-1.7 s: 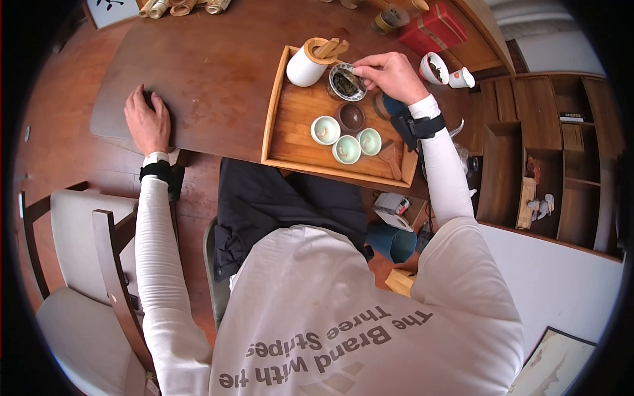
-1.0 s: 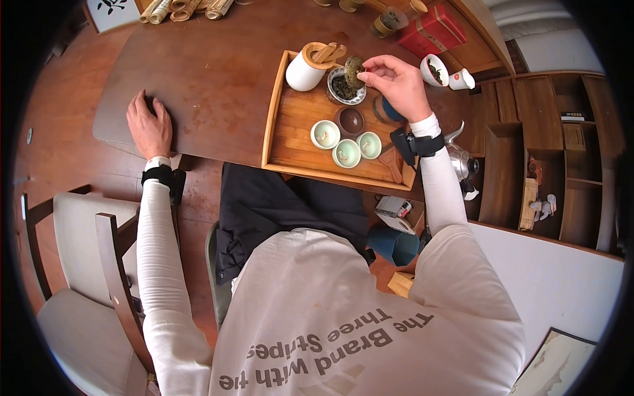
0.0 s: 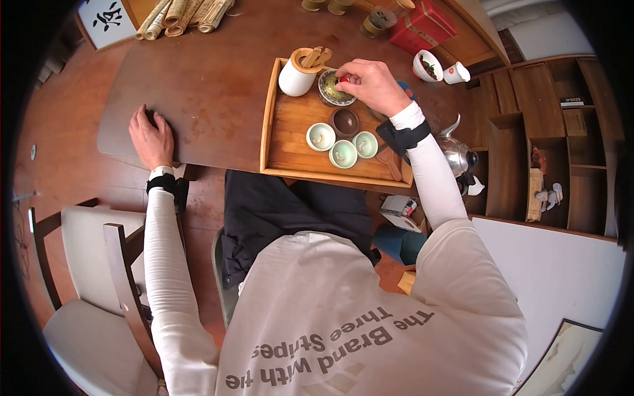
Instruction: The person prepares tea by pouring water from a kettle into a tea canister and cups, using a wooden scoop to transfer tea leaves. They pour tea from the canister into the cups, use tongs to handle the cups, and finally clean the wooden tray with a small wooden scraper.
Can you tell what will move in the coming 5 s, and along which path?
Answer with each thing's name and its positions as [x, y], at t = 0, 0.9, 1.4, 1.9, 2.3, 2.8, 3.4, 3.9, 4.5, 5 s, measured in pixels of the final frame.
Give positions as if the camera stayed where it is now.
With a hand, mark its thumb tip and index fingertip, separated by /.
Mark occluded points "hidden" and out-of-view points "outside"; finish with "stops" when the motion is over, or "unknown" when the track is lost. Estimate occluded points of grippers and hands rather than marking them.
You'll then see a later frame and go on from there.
bamboo tea tongs: [324, 56] [324, 56] [324, 56] [324, 56] [324, 56] [323, 56] [406, 217] [412, 195] [419, 167] [394, 168]
left hand: [155, 112]/[142, 105] [159, 112]/[145, 104] [158, 112]/[146, 103] [158, 112]/[146, 104] [158, 113]/[145, 104] [156, 113]/[145, 105] [157, 110]/[143, 102] [244, 125]/[240, 113] [376, 200]/[366, 191] [288, 138]/[284, 111]
right hand: [337, 86]/[339, 74] [478, 194]/[482, 190] [458, 174]/[454, 176] [461, 183]/[466, 182] [434, 147]/[433, 138] [315, 63]/[322, 59] [426, 190]/[410, 182] [435, 167]/[420, 158] [411, 173]/[396, 161] [400, 175]/[392, 156]

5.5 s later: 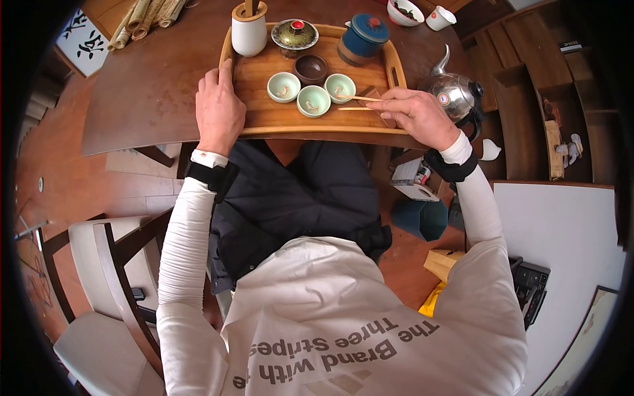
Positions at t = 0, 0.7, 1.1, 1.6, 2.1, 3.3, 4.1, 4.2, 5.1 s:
bamboo tea tongs: [374, 104] [372, 101] [373, 97] [346, 70] [354, 64] [380, 61] [369, 98] [370, 99] [346, 108]
pale green teacup: [340, 88] [341, 89] [346, 85] [319, 53] [326, 49] [351, 33] [342, 85] stops
right hand: [388, 114]/[372, 102] [385, 107]/[371, 94] [388, 105]/[378, 92] [356, 82]/[342, 76] [363, 75]/[344, 76] [385, 73]/[368, 71] [379, 103]/[379, 98] [381, 104]/[380, 97] [361, 116]/[353, 102]

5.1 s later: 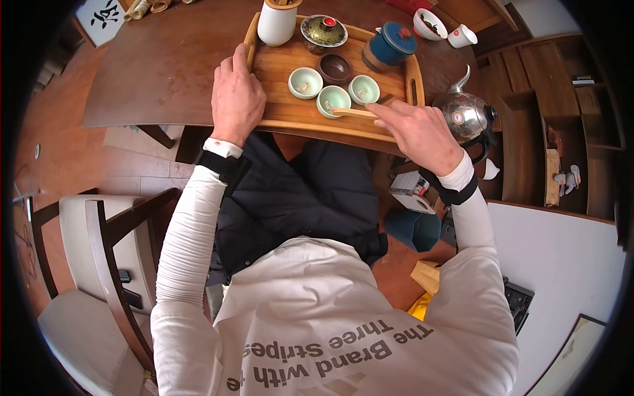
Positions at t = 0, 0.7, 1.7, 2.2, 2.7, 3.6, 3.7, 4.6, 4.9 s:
bamboo tea tongs: [366, 114] [364, 118] [362, 118] [372, 71] [418, 49] [409, 56] [404, 62] [369, 124] [348, 99]
pale green teacup: [334, 102] [334, 104] [334, 104] [346, 50] [390, 15] [384, 24] [378, 33] [338, 107] [337, 108]
right hand: [382, 124]/[376, 109] [392, 126]/[372, 111] [377, 123]/[372, 114] [383, 87]/[375, 82] [426, 65]/[402, 62] [418, 71]/[394, 68] [416, 79]/[393, 79] [383, 131]/[384, 121] [364, 107]/[362, 97]

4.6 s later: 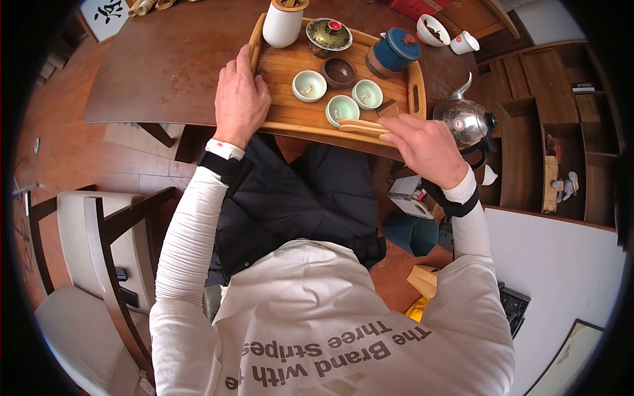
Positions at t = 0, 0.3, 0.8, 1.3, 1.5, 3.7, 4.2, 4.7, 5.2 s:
bamboo tea tongs: [372, 129] [352, 103] [337, 99] [337, 92] [360, 71] [398, 76] [398, 75] [361, 80] [333, 108]
pale green teacup: [309, 86] [309, 86] [309, 86] [310, 77] [331, 52] [379, 46] [379, 45] [337, 57] [308, 91]
right hand: [386, 136]/[387, 126] [367, 112]/[366, 102] [351, 105]/[355, 99] [353, 103]/[351, 91] [374, 86]/[368, 74] [406, 89]/[387, 85] [404, 87]/[385, 85] [377, 95]/[366, 92] [346, 117]/[348, 110]

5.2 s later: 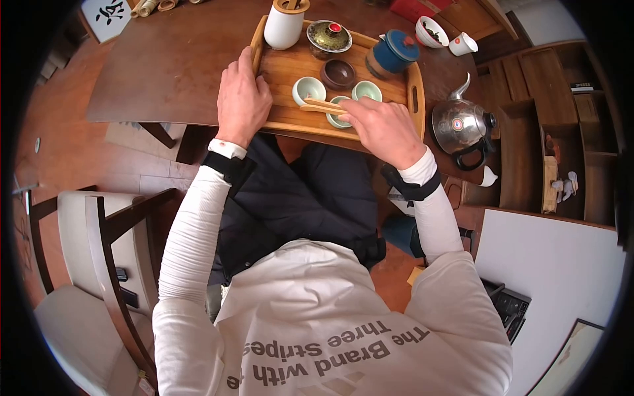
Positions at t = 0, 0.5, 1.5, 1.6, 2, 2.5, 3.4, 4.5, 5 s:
bamboo tea tongs: [333, 108] [423, 83] outside stops
left hand: [260, 77]/[248, 48] [258, 77]/[248, 47] [258, 80]/[246, 48] [257, 80]/[247, 49] [254, 78]/[249, 48] [264, 76]/[259, 43] [278, 80]/[283, 55] [279, 79]/[281, 59] [278, 78]/[278, 58]
right hand: [346, 117]/[348, 110] [427, 98]/[418, 92] outside [334, 9]/[337, 6] [425, 92]/[415, 106] [417, 105]/[414, 119] stops

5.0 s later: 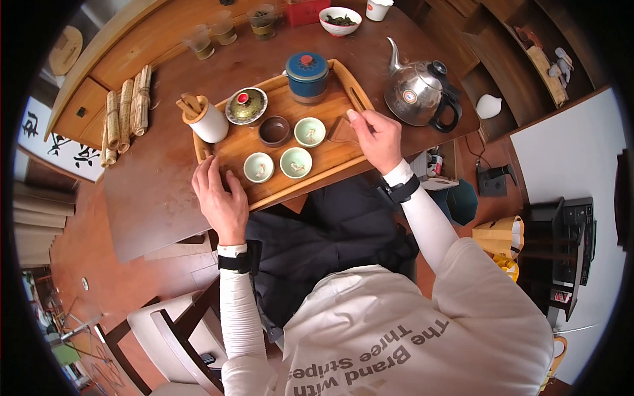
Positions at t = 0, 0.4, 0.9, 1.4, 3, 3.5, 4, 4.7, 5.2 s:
blue tea canister lid: [306, 65] [306, 65] [304, 67] [316, 38] [350, 135] [351, 134] [350, 134] [325, 84] [304, 67]
right hand: [350, 114]/[359, 124] [347, 114]/[356, 122] [299, 64]/[308, 53] [315, 33]/[320, 28] [347, 123]/[352, 121] [359, 120]/[362, 116] [362, 125]/[365, 112] [331, 86]/[337, 76] [308, 65]/[316, 58]

